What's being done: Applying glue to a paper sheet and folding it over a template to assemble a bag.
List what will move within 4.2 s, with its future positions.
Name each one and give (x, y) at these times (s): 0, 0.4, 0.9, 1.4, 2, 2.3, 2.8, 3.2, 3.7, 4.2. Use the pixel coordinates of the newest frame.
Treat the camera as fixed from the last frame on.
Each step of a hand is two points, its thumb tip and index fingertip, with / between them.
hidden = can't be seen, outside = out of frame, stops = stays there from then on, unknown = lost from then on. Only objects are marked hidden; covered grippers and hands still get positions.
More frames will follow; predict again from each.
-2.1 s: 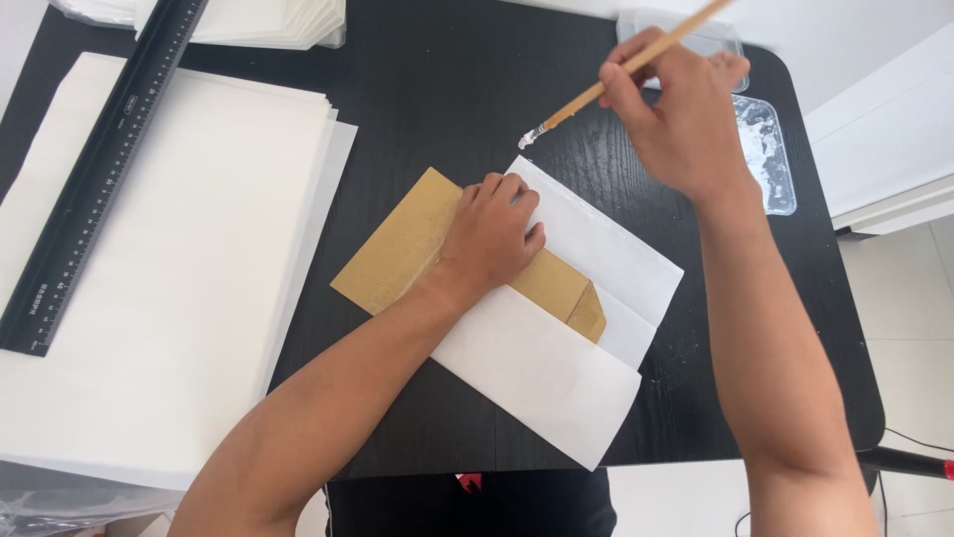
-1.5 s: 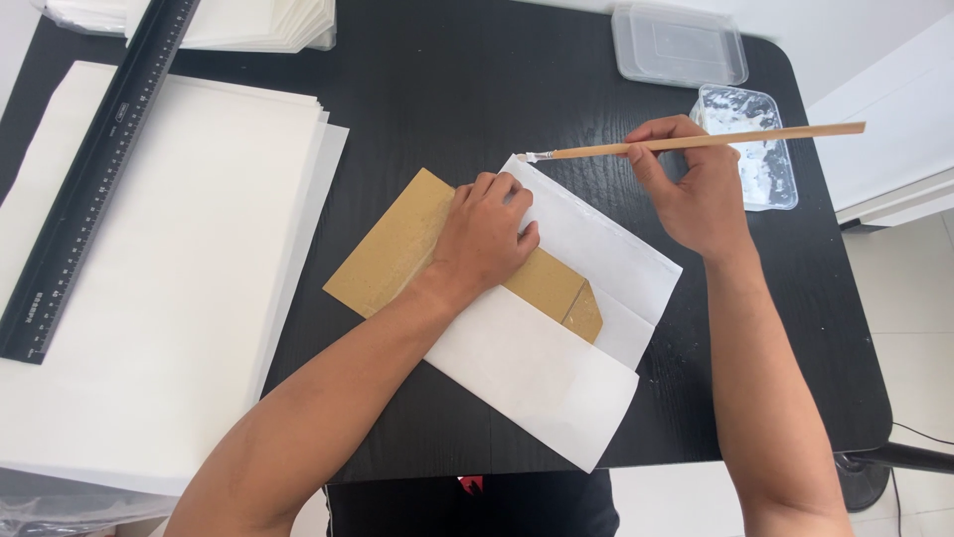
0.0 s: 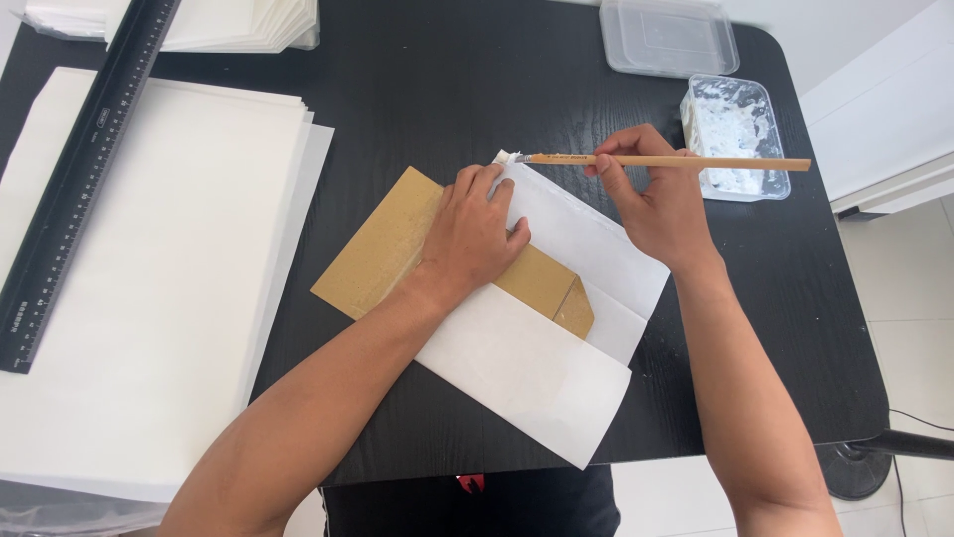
long wooden glue brush: (660, 161) (671, 157) (658, 160) (687, 152) (690, 157) (675, 159) (687, 158) (701, 165) (694, 169) (666, 173)
right hand: (595, 152)/(595, 152) (607, 147)/(606, 148) (596, 151)/(593, 152) (621, 145)/(618, 150) (630, 147)/(626, 145) (616, 151)/(612, 151) (628, 153)/(624, 150) (636, 156)/(635, 155) (630, 160)/(626, 160) (609, 166)/(604, 162)

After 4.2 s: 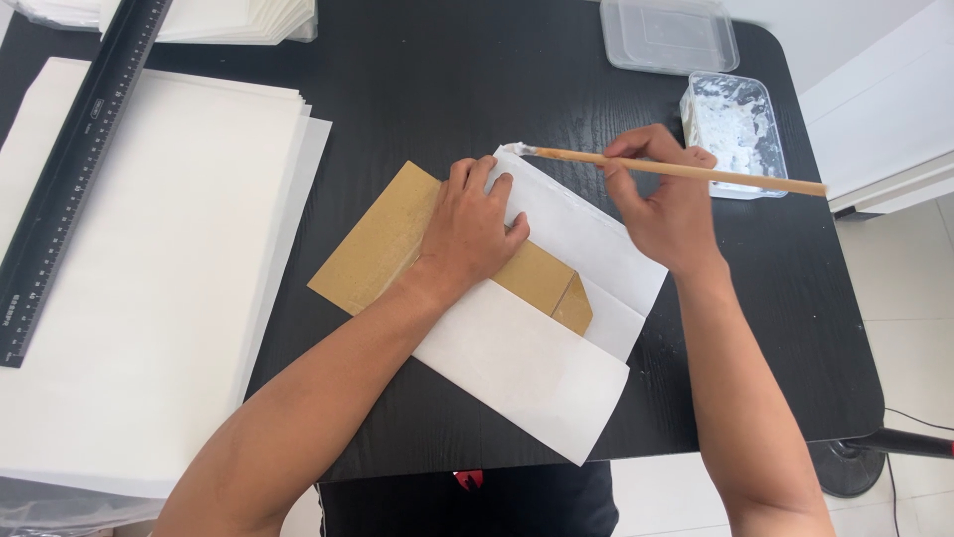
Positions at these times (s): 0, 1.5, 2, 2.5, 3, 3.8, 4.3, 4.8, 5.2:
long wooden glue brush: (666, 169) (690, 162) (689, 160) (710, 148) (677, 129) (706, 121) (709, 121) (695, 124) (710, 132)
right hand: (609, 162)/(604, 158) (630, 154)/(624, 153) (628, 152)/(622, 155) (647, 127)/(631, 132) (608, 124)/(615, 137) (632, 137)/(639, 143) (632, 131)/(638, 141) (621, 131)/(624, 139) (635, 147)/(642, 151)

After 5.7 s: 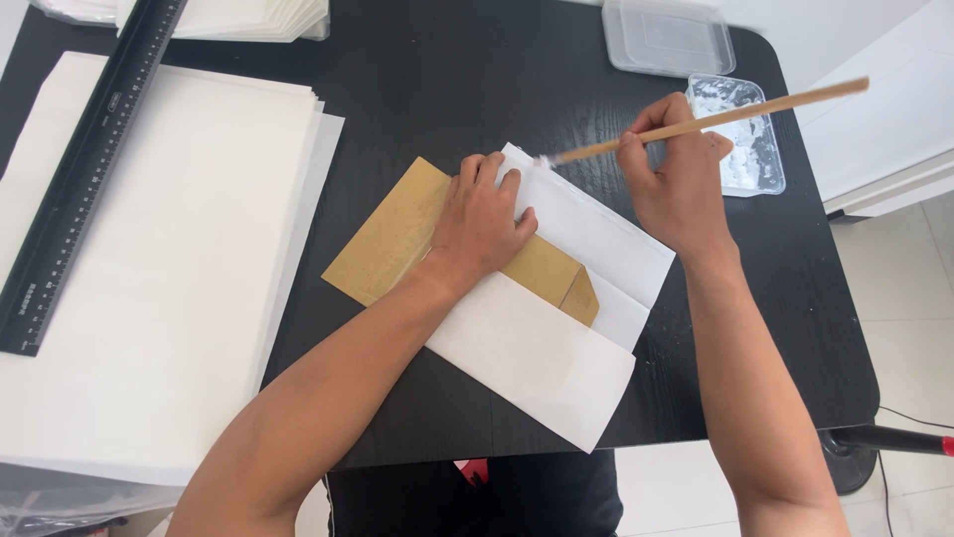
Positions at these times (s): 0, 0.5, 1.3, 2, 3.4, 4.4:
long wooden glue brush: (701, 124) (710, 123) (699, 118) (716, 129) (747, 135) (740, 120)
right hand: (631, 137)/(637, 142) (635, 132)/(643, 139) (634, 133)/(633, 147) (643, 136)/(641, 148) (669, 145)/(656, 149) (674, 147)/(668, 165)

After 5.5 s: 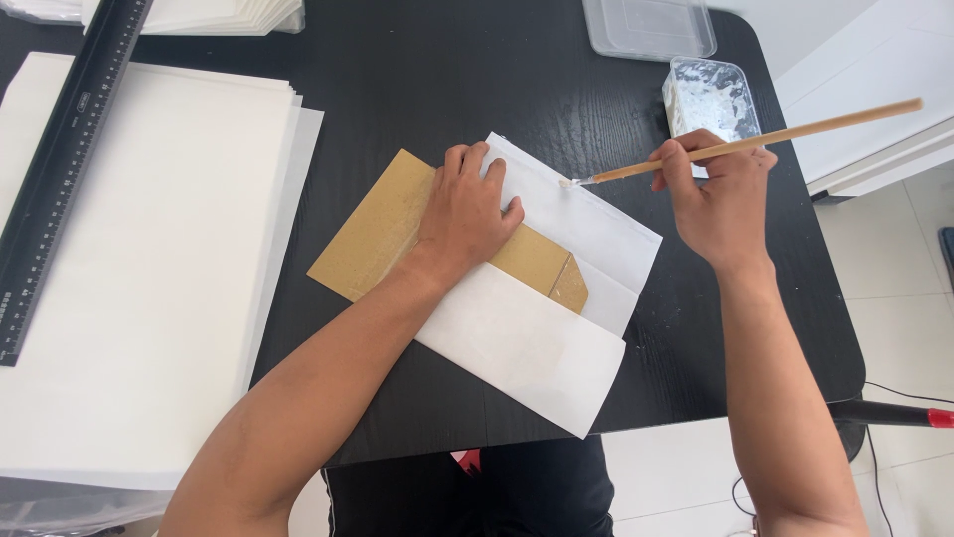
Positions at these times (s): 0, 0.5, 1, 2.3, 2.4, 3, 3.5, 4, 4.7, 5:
long wooden glue brush: (742, 145) (718, 151) (726, 153) (743, 194) (757, 196) (769, 192) (745, 179) (791, 191) (806, 202) (814, 219)
right hand: (661, 132)/(648, 157) (647, 136)/(637, 161) (654, 144)/(642, 164) (669, 189)/(666, 185) (691, 197)/(679, 197) (693, 196)/(686, 196) (671, 179)/(666, 176) (732, 191)/(723, 193) (763, 201)/(753, 198) (763, 224)/(755, 226)

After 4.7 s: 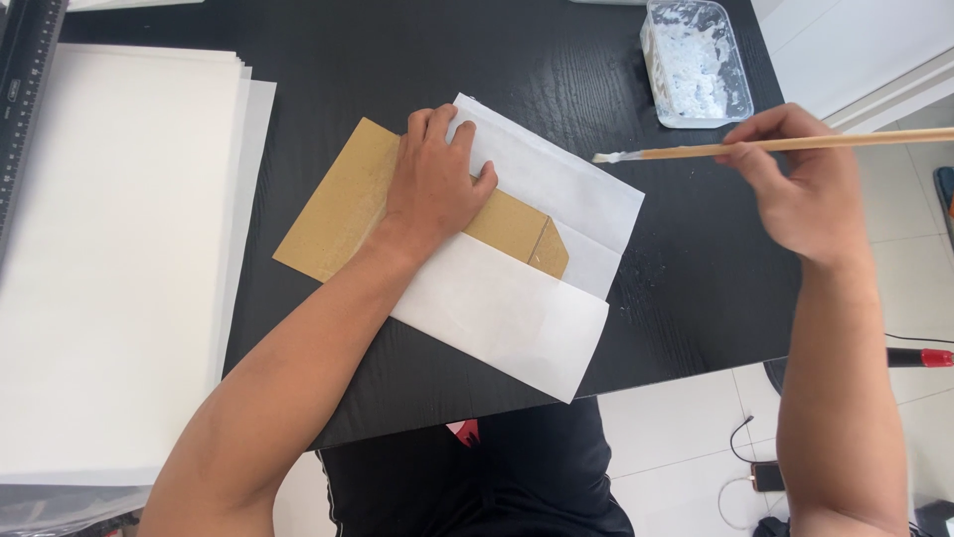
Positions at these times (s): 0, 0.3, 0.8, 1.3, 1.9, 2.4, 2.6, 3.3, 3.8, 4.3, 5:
long wooden glue brush: (784, 145) (794, 163) (795, 162) (784, 136) (709, 110) (728, 106) (750, 99) (781, 139) (829, 174) (867, 119) (844, 79)
right hand: (740, 147)/(729, 145) (741, 172)/(732, 175) (739, 169)/(732, 172) (727, 129)/(718, 129) (631, 114)/(630, 110) (647, 117)/(639, 119) (662, 114)/(654, 118) (703, 151)/(694, 157) (776, 181)/(765, 179) (805, 102)/(804, 112) (795, 66)/(791, 90)

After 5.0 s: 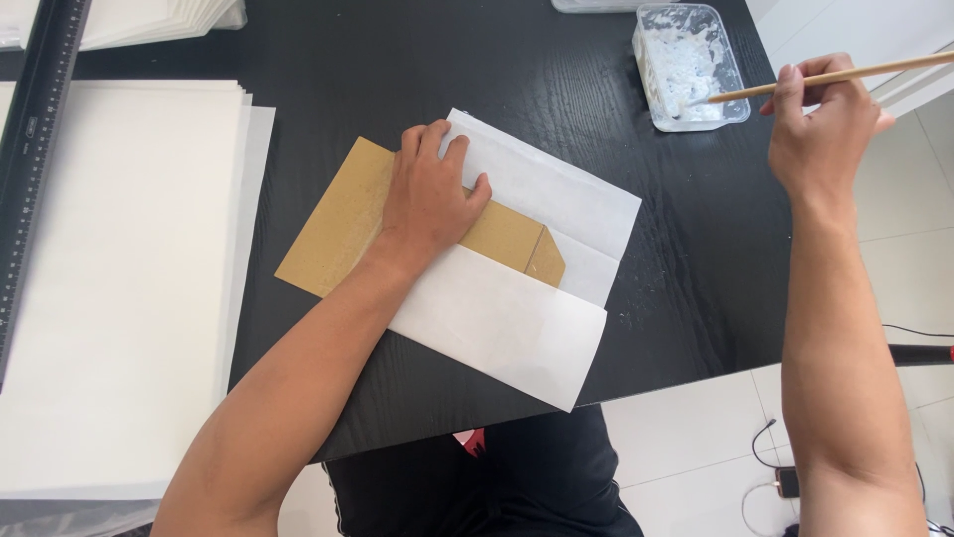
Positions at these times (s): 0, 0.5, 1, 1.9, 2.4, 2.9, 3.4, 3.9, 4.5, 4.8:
long wooden glue brush: (841, 76) (818, 146) (806, 184) (828, 83) (837, 70) (796, 161) (800, 190) (797, 168) (805, 174) (789, 180)
right hand: (790, 65)/(787, 90) (793, 132)/(785, 144) (774, 174)/(765, 184) (782, 69)/(782, 91) (796, 49)/(790, 80) (757, 141)/(746, 161) (760, 171)/(751, 189) (746, 152)/(734, 170) (755, 158)/(748, 181) (731, 165)/(722, 183)

